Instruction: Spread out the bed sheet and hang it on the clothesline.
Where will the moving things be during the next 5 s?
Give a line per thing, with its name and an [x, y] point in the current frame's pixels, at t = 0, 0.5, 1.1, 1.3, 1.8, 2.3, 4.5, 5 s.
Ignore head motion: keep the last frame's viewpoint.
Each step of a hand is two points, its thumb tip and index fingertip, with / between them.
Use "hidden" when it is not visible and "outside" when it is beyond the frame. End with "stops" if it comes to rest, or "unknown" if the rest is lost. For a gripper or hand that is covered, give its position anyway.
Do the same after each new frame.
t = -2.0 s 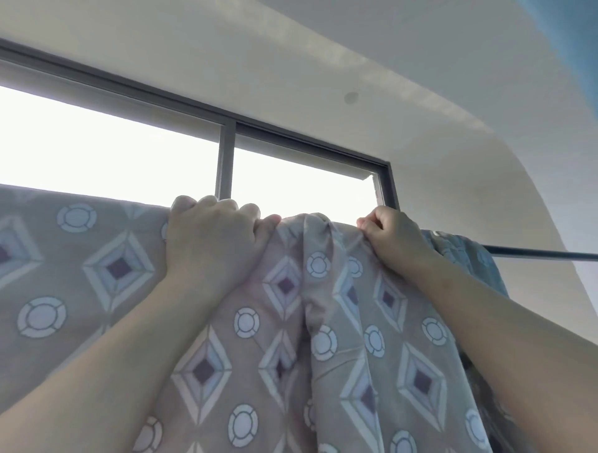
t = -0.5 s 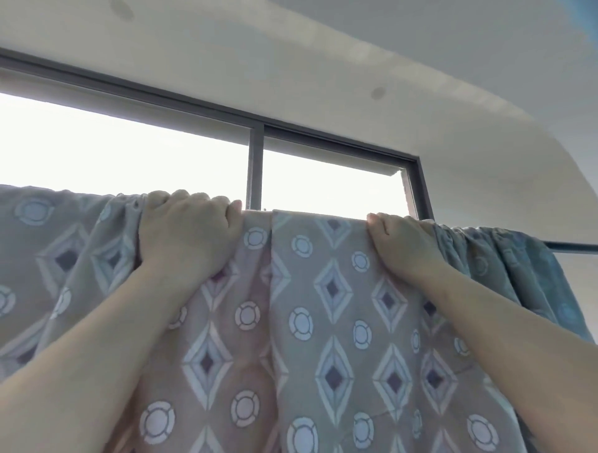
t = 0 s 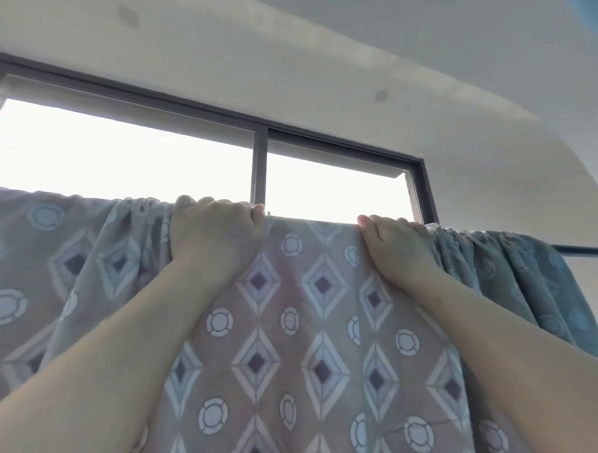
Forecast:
beige diamond-patterned bed sheet: [290, 332] [345, 343] [443, 324] [448, 323] [461, 325] [448, 301] [595, 307] [573, 279]
left hand: [255, 198]/[241, 226] [359, 209]/[344, 226] [478, 221]/[439, 231] [466, 218]/[439, 233] [487, 228]/[463, 229] [560, 236]/[534, 235] outside outside
right hand: [361, 211]/[362, 235] [440, 212]/[424, 212] [522, 230]/[511, 243] [507, 228]/[488, 234] [507, 232]/[477, 238] [583, 234]/[556, 236] outside outside

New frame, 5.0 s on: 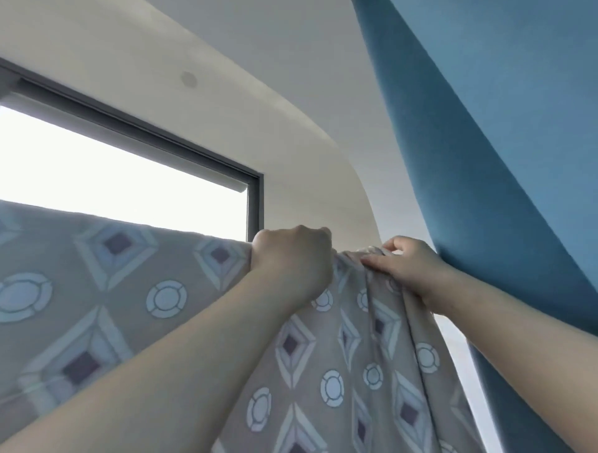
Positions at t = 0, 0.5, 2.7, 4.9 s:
beige diamond-patterned bed sheet: [187, 299] [222, 299] [315, 325] [362, 446]
left hand: [314, 242]/[315, 243] [330, 243]/[329, 244] [348, 253]/[345, 263] outside
right hand: [355, 253]/[368, 252] [391, 257]/[393, 259] [391, 270]/[391, 261] outside

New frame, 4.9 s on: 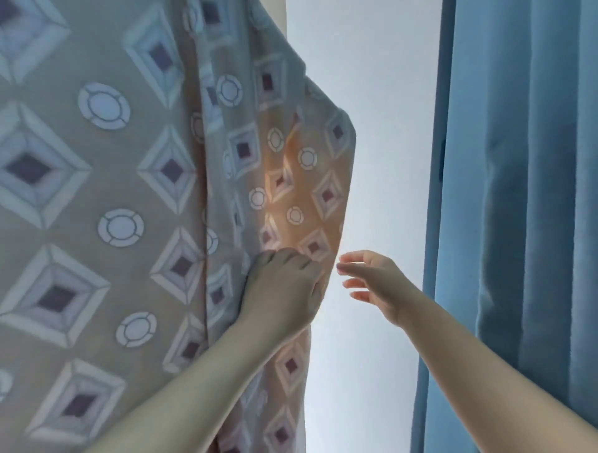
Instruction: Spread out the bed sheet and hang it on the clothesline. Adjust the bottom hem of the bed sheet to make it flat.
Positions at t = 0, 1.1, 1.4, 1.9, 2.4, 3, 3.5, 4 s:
beige diamond-patterned bed sheet: [159, 215] [244, 395] stops
left hand: [315, 274]/[312, 279] [305, 418]/[304, 420] [304, 428]/[304, 417] [264, 396]/[260, 391] [240, 433]/[240, 433] outside outside [122, 425]/[116, 432]
right hand: [334, 260]/[334, 257] [355, 403]/[351, 399] [345, 403]/[340, 401] [298, 399]/[292, 399] [275, 402]/[270, 406] [238, 434]/[231, 441] [191, 434]/[184, 442] [150, 403]/[145, 412]

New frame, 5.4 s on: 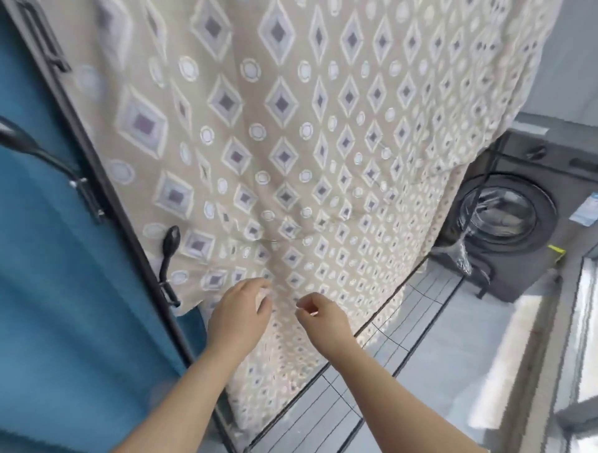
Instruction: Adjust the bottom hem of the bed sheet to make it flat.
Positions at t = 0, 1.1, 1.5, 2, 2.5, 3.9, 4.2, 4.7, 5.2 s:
beige diamond-patterned bed sheet: [304, 163] [317, 117] [306, 96] [313, 71] [320, 24] [224, 199] [213, 229] [223, 273] [240, 262]
left hand: [266, 291]/[269, 278] [294, 203]/[286, 199] [253, 226]/[247, 217] [235, 126]/[252, 153] outside [168, 397]/[154, 413] [158, 435]/outside outside outside
right hand: [300, 303]/[295, 300] [319, 179]/[294, 186] [318, 203]/[324, 200] [304, 152]/[279, 154] [372, 132]/[322, 141] [290, 274]/[287, 287] [294, 303]/[291, 312] [299, 348]/[298, 354] [309, 373]/[309, 374]

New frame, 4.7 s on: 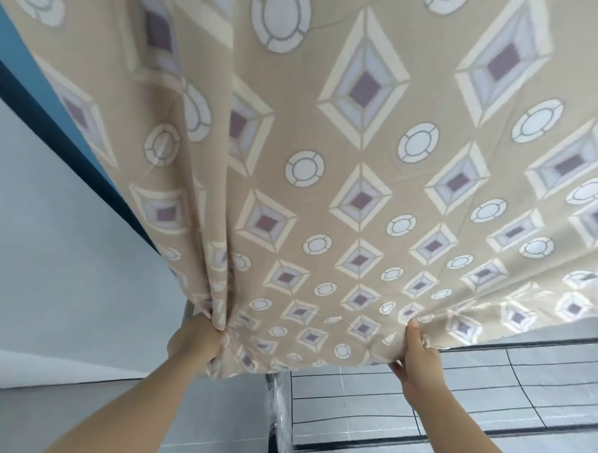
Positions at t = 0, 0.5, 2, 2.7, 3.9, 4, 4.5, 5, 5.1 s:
beige diamond-patterned bed sheet: [355, 177] [381, 174] [472, 137] [472, 137] [508, 179] [506, 183] [526, 202] outside outside
left hand: [224, 324]/[217, 330] [242, 342]/[223, 343] [587, 255]/outside [568, 207]/[552, 212] [483, 238]/[481, 247] [469, 248]/[465, 256] [458, 278]/[445, 290] outside outside
right hand: [409, 318]/[400, 322] [406, 360]/[403, 359] outside outside outside [595, 263]/outside [562, 299]/[555, 299] outside outside

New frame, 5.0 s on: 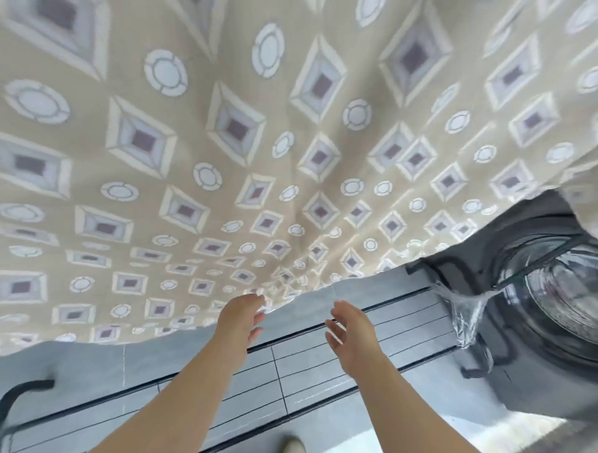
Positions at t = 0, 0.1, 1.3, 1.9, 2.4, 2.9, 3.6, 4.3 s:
beige diamond-patterned bed sheet: [262, 159] [262, 159] [497, 83] [543, 78] [550, 81] [514, 125] [587, 96] outside
left hand: [261, 296]/[259, 291] [308, 290]/[301, 285] [529, 210]/[480, 187] [549, 162]/[491, 160] [526, 151]/[506, 156] [474, 217]/[457, 218] [550, 215]/[548, 223] outside
right hand: [332, 302]/[333, 303] [364, 303]/[365, 304] [571, 157]/outside outside outside [553, 224]/[553, 243] outside outside

